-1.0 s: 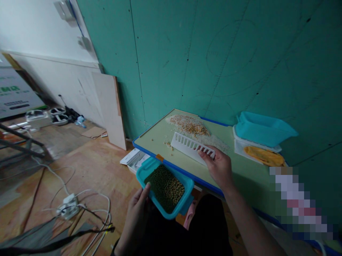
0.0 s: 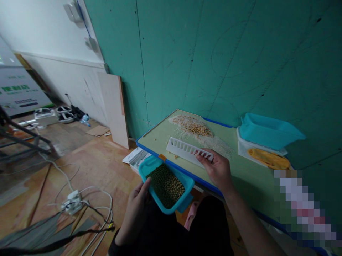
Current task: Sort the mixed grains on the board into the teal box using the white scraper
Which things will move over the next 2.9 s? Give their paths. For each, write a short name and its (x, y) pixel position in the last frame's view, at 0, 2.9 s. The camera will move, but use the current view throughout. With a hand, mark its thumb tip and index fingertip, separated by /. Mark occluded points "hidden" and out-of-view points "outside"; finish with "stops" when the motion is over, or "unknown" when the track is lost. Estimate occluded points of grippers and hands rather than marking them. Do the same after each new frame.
white slotted scraper: (189, 152) (173, 139)
teal plastic box: (166, 185) (152, 176)
left hand: (153, 179)/(155, 183) (140, 171)/(141, 178)
right hand: (197, 154)/(195, 153) (179, 144)/(177, 142)

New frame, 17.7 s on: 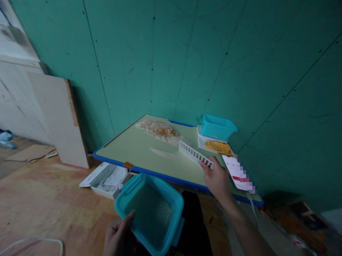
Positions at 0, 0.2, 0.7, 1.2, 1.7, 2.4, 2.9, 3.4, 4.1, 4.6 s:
white slotted scraper: (195, 156) (185, 153) (199, 157) (186, 160) (171, 161) (190, 151) (177, 154) (162, 154) (174, 161) (172, 149)
teal plastic box: (151, 212) (153, 209) (154, 200) (153, 200) (152, 197) (147, 197) (145, 194) (142, 193) (146, 196) (144, 195)
small batch of white rice: (165, 153) (165, 153) (165, 153) (162, 158) (155, 172) (160, 154) (158, 159) (151, 165) (149, 164) (146, 162)
left hand: (138, 208)/(134, 238) (142, 206)/(138, 233) (142, 195)/(141, 218) (140, 195)/(139, 218) (139, 190)/(138, 211) (135, 190)/(133, 208) (132, 188)/(131, 209) (130, 187)/(130, 206) (133, 190)/(131, 210) (131, 189)/(129, 208)
right hand: (201, 160)/(203, 165) (191, 159)/(193, 163) (204, 155)/(212, 148) (193, 157)/(198, 149) (178, 157)/(183, 148) (196, 148)/(201, 141) (184, 151)/(189, 144) (170, 151)/(174, 143) (179, 157)/(185, 148) (178, 148)/(184, 139)

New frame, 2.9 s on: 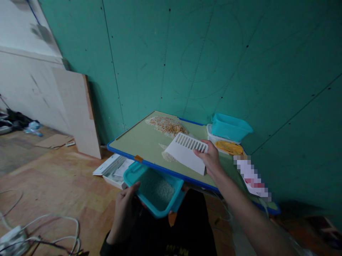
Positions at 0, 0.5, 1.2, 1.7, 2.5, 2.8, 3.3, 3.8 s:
white slotted scraper: (187, 151) (172, 150) (183, 159) (182, 147) (168, 151) (170, 154) (184, 139) (173, 143)
small batch of white rice: (167, 155) (160, 160) (159, 160) (156, 157) (152, 169) (157, 187) (167, 148) (163, 154)
right hand: (194, 149)/(199, 142) (179, 148)/(184, 140) (190, 155)/(195, 146) (188, 145)/(194, 137) (176, 149)/(181, 140) (177, 150)/(182, 141) (189, 137)/(195, 130) (180, 141)/(185, 132)

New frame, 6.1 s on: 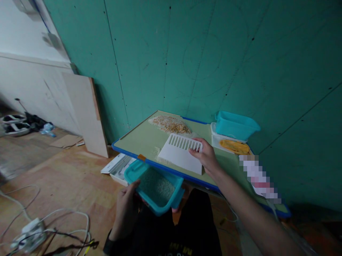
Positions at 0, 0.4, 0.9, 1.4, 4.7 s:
white slotted scraper: (181, 152) (177, 154) (180, 138) (166, 151) (167, 148)
teal plastic box: hidden (156, 187) (147, 183) (145, 182) hidden
small batch of white rice: (161, 158) (162, 165) (157, 151) (151, 162) (164, 152)
right hand: (188, 150)/(192, 141) (183, 152)/(189, 142) (185, 137)/(191, 129) (173, 148)/(178, 138) (179, 153)/(177, 154)

